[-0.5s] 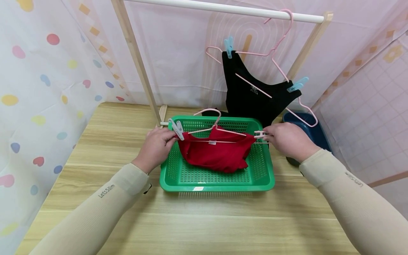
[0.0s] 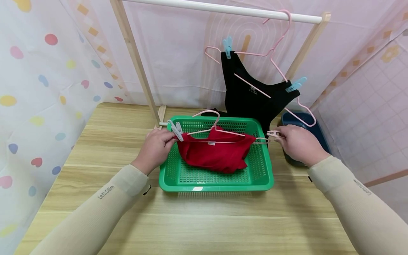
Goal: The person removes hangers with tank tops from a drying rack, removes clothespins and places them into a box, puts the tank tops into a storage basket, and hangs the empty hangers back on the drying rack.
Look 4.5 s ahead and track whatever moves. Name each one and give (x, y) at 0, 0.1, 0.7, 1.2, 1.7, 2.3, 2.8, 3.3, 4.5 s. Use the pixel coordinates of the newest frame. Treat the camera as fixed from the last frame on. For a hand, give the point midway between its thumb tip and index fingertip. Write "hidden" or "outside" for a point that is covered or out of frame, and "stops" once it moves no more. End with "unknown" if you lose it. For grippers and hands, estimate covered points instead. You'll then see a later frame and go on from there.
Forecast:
pink clothespin: (273, 134) (279, 133) (298, 136) (298, 142) (294, 146) (293, 148) hidden hidden hidden
right hand: (265, 138) (270, 137) (289, 139) (288, 143) (284, 146) (281, 148) (281, 148) (282, 148) (266, 143)

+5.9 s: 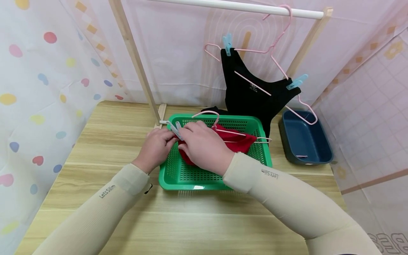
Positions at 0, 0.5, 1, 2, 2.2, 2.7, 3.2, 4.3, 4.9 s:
white clothespin: (176, 130) hidden hidden (168, 137) (168, 137) (167, 136) (167, 136) hidden (193, 142)
right hand: (170, 141) (166, 126) (167, 129) (164, 134) (164, 134) (163, 135) (162, 136) (165, 141) (183, 143)

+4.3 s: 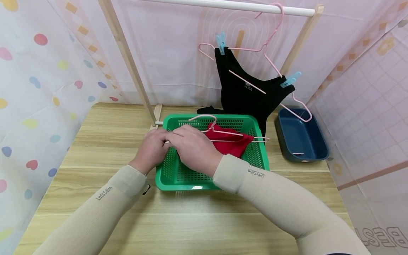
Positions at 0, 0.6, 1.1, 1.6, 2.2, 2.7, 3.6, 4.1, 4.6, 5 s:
white clothespin: hidden (189, 143) (209, 145) (244, 140) (279, 131) (294, 135) (292, 142) stops
red tank top: (226, 145) (232, 143) (203, 153) (213, 152) stops
right hand: (160, 142) (178, 144) (198, 148) (233, 137) (271, 129) (286, 133) (284, 141) stops

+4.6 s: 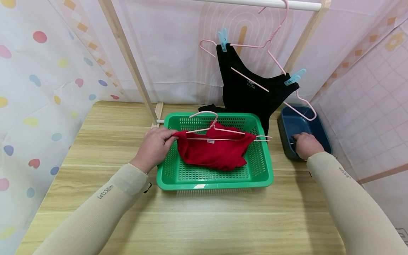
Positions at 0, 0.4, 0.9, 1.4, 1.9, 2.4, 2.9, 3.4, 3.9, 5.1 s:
white clothespin: (293, 142) (293, 142) (293, 142) (300, 147) stops
left hand: (170, 136) (170, 136) (170, 136) (170, 135) (170, 134) (170, 135) (169, 135) (169, 136) (166, 134) (161, 132)
right hand: (284, 140) (284, 140) (285, 141) (282, 135) (258, 129) (234, 137) (235, 138) (235, 136) (237, 136) (243, 135)

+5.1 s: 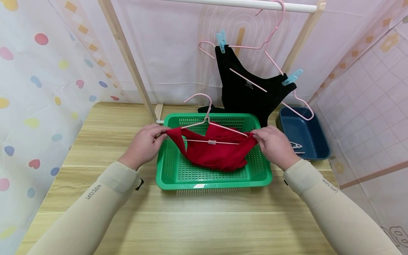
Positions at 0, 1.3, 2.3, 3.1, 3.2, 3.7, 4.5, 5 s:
light pink wire hanger: (207, 127) (202, 124) (197, 123) (195, 122) (195, 122) (193, 121) stops
left hand: (161, 133) (156, 130) (152, 131) stops
right hand: (242, 135) (247, 134) (250, 134) (252, 134) (252, 134) (253, 135) stops

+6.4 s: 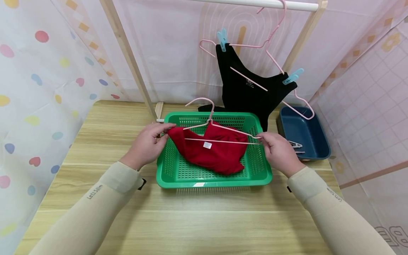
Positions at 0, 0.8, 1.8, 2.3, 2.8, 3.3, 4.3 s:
light pink wire hanger: (210, 128) (217, 130) (222, 135) (224, 135) (228, 134) (230, 134) (235, 133)
left hand: (164, 130) (172, 134) (175, 137) (174, 135) (173, 133) stops
right hand: (249, 139) (250, 142) (250, 147) (252, 147) (255, 147) (258, 147) (263, 147)

